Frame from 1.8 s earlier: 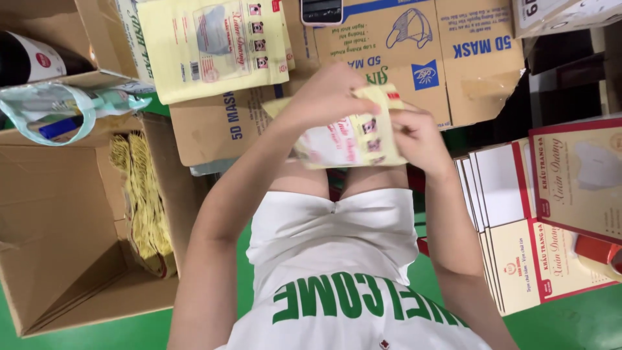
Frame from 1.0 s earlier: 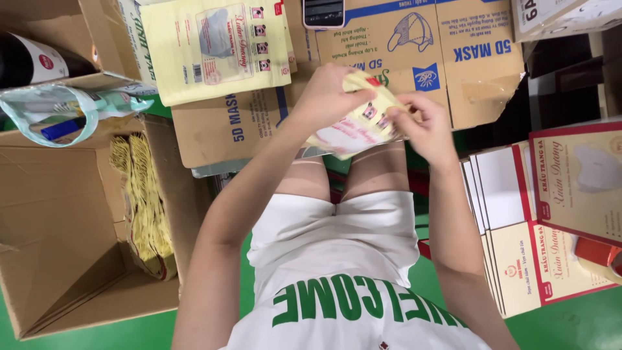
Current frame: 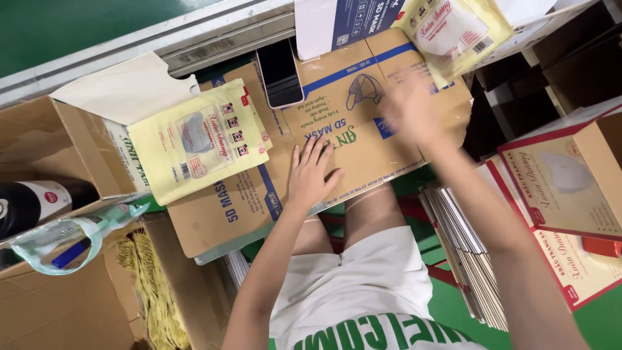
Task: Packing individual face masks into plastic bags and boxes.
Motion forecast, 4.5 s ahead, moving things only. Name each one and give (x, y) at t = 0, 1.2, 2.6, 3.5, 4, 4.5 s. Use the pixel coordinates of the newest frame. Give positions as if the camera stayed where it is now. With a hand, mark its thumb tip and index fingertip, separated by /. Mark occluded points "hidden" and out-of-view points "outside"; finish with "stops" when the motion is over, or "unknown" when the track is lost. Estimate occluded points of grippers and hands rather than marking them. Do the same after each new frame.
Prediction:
stack of white face masks: hidden hidden (51, 21) (386, 95) (342, 151) (316, 132)
left hand: (340, 172)/(329, 146) (335, 172)/(326, 149) (113, 44)/(38, 16) (356, 164)/(344, 114) (350, 175)/(317, 121) (317, 151)/(285, 128)
right hand: (394, 98)/(399, 75) (353, 151)/(351, 148) (358, 155)/(356, 151) (367, 143)/(383, 118) (336, 182)/(361, 134) (342, 142)/(350, 127)

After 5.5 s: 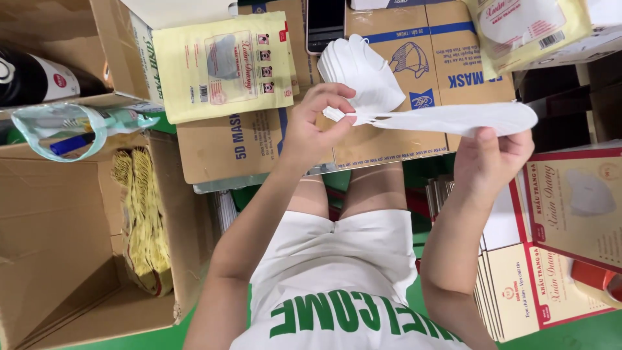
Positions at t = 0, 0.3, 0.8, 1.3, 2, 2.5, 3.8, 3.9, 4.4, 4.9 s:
white face mask: (457, 119) (467, 145) (483, 114) (454, 114) (444, 123) (426, 134) (373, 137) (369, 125) (356, 133) (395, 121)
left hand: (353, 123)/(349, 116) (356, 132)/(350, 124) (355, 143)/(350, 136) (339, 140)/(337, 135) (334, 159)/(332, 152) (340, 159)/(345, 133) (337, 122)/(341, 121) (338, 122)/(345, 117) (317, 116)/(321, 113) (347, 141)/(350, 121)
right hand: (489, 130)/(496, 111) (504, 150)/(510, 143) (517, 138)/(524, 116) (490, 126)/(490, 110) (490, 132)/(485, 109) (466, 141)/(463, 126) (417, 130)/(408, 119) (420, 131)/(399, 106) (406, 135)/(400, 124) (420, 134)/(397, 115)

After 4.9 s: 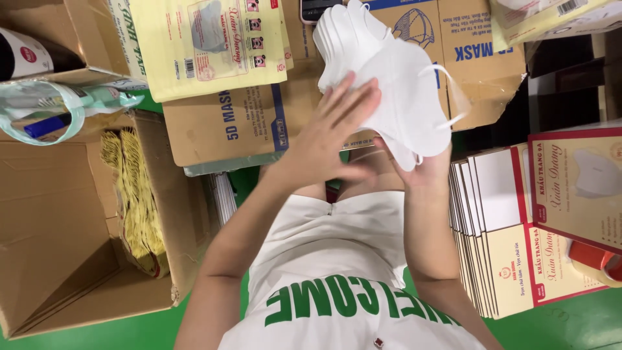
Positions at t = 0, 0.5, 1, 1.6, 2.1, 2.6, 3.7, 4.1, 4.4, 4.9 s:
white face mask: (403, 97) (370, 125) (350, 123) (353, 51) (394, 44) (365, 50) stops
white face mask: hidden hidden hidden (406, 47) (446, 78) stops
white face mask: hidden hidden hidden hidden (506, 35) (519, 80) (550, 185) (518, 219) (536, 224) (576, 120)
left hand: (349, 119)/(352, 96) (340, 133)/(342, 126) (302, 125)/(299, 111) (325, 63)/(304, 31) (393, 83)/(391, 42) (400, 78)/(396, 60) (382, 140)/(375, 131) (388, 164)/(393, 148) (362, 163)/(361, 155) (360, 129)/(352, 112)
right hand: (428, 111)/(404, 90) (385, 125)/(381, 111) (423, 107)/(430, 97) (424, 66)/(422, 52) (520, 55)/(509, 41) (574, 95)/(578, 98) outside (609, 224)/(596, 219) outside outside

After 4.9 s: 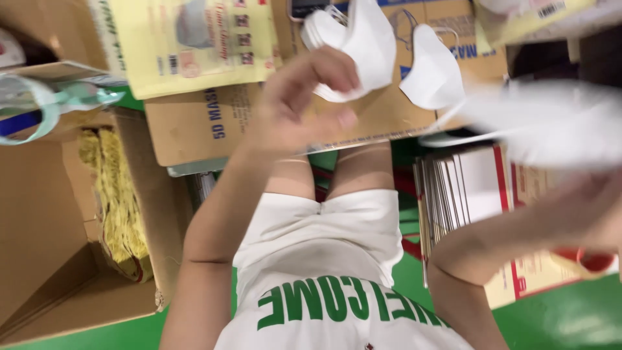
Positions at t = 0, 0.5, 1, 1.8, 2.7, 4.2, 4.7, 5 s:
stack of white face masks: (328, 37) (340, 56) (355, 66) (389, 80) (378, 97) (372, 119) (411, 149) (370, 148)
white face mask: (371, 44) (373, 54) (377, 64) hidden hidden hidden hidden hidden
white face mask: (431, 72) (433, 77) (478, 62) hidden hidden hidden hidden hidden
white face mask: (549, 122) (437, 67) (473, 55) hidden hidden hidden hidden hidden
yellow plastic mask bag: (199, 37) (199, 37) (199, 37) (199, 37) (199, 47) (343, 52) (349, 156) (310, 164)
left hand: (352, 126)/(345, 109) (348, 59)/(305, 46) (349, 84)/(323, 57) (375, 117)/(362, 42) (276, 70)/(268, 57) (333, 97)/(329, 90) (357, 149)/(351, 134) (350, 145)/(338, 134)
right hand: (621, 173)/(599, 181) (422, 109)/(442, 84) (487, 83)/(486, 68) (380, 119)/(405, 78) (389, 114)/(397, 98) (384, 119)/(395, 100) (391, 147)/(405, 119) (384, 155)/(381, 132)

